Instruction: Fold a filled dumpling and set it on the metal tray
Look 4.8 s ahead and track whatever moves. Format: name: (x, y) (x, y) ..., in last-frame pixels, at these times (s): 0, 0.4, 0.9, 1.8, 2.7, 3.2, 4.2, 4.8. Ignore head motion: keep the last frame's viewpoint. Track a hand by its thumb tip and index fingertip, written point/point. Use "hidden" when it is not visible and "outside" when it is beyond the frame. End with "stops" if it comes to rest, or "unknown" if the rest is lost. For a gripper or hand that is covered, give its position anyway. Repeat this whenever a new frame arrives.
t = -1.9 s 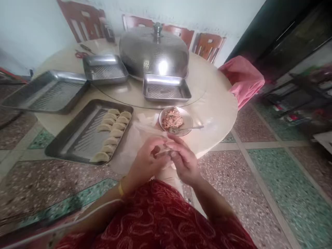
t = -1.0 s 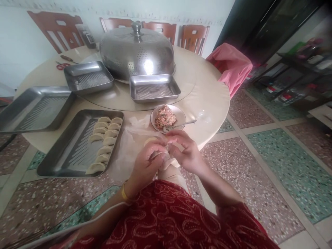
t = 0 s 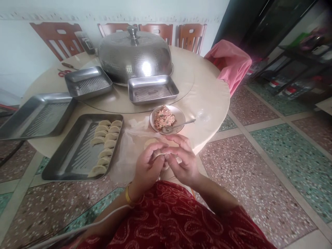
pale filled dumpling: (163, 155) (168, 155) (172, 155) (173, 155) (175, 155) (173, 154) (179, 156) (180, 158)
left hand: (163, 154)/(165, 149) (166, 152)/(166, 148) (174, 154)/(173, 152) (172, 153)/(170, 152) (173, 153)/(174, 151) (174, 151)/(175, 152) (175, 152)/(176, 153) (177, 153)/(174, 154)
right hand: (168, 154)/(159, 153) (176, 154)/(175, 150) (178, 147)/(176, 149) (179, 151)/(178, 152) (181, 148)/(181, 150) (181, 155)/(177, 152) (187, 153)/(180, 150) (182, 157)/(181, 157)

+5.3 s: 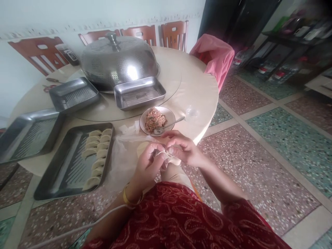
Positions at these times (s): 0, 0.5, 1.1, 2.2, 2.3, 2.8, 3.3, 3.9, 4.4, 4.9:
pale filled dumpling: (168, 157) (164, 156) (165, 156) (169, 155) (168, 155) (189, 171) hidden hidden hidden (191, 172)
left hand: (165, 152)/(162, 154) (164, 153)/(165, 153) (166, 152)/(168, 154) (170, 153)/(170, 155) (170, 153)/(170, 154) (184, 169)/(189, 171) (191, 173)/(189, 176) (194, 176)/(191, 180) (196, 182)/(197, 182) (191, 169)/(189, 172)
right hand: (167, 151)/(166, 152) (168, 155)/(165, 151) (171, 153)/(167, 153) (176, 154)/(173, 154) (177, 155)/(173, 152) (195, 140)/(173, 141) (189, 143)/(173, 143) (197, 142)/(178, 145) (198, 144)/(177, 153) (189, 146)/(176, 142)

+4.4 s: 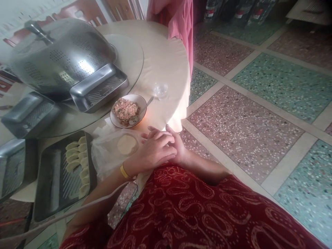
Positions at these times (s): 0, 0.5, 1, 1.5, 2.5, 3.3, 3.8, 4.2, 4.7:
pale filled dumpling: hidden (169, 149) (170, 151) (168, 149) (165, 147) (164, 146) (161, 151) stops
left hand: (175, 156)/(176, 156) (166, 147)/(166, 150) (166, 150)/(166, 154) (171, 152)/(171, 151) (161, 148)/(162, 147) (155, 150)/(156, 154) (155, 150)/(157, 153) (155, 151)/(155, 152) (156, 151)/(158, 153)
right hand: (167, 121)/(151, 137) (165, 126)/(148, 127) (164, 125)/(147, 127) (164, 124)/(147, 130) (173, 121)/(157, 122) (176, 119)/(160, 118) (168, 124)/(153, 124) (164, 125)/(148, 128) (162, 126)/(148, 130)

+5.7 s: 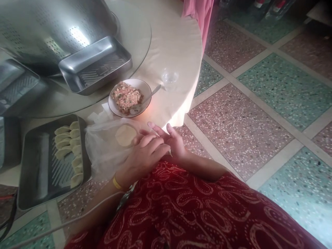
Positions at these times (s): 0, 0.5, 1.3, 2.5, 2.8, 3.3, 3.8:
pale filled dumpling: (169, 152) (168, 150) (168, 144) (108, 168) (48, 175) (72, 158) (70, 156)
left hand: (166, 151)/(167, 149) (167, 148)/(168, 146) (162, 145)/(163, 137) (107, 173)/(106, 161) (52, 175)/(54, 164) (70, 162)/(73, 155) (72, 160)/(76, 155)
right hand: (164, 124)/(146, 125) (166, 123)/(149, 127) (173, 119)/(156, 120) (103, 140)/(90, 142) (105, 135)/(87, 142) (127, 122)/(115, 125) (131, 122)/(119, 125)

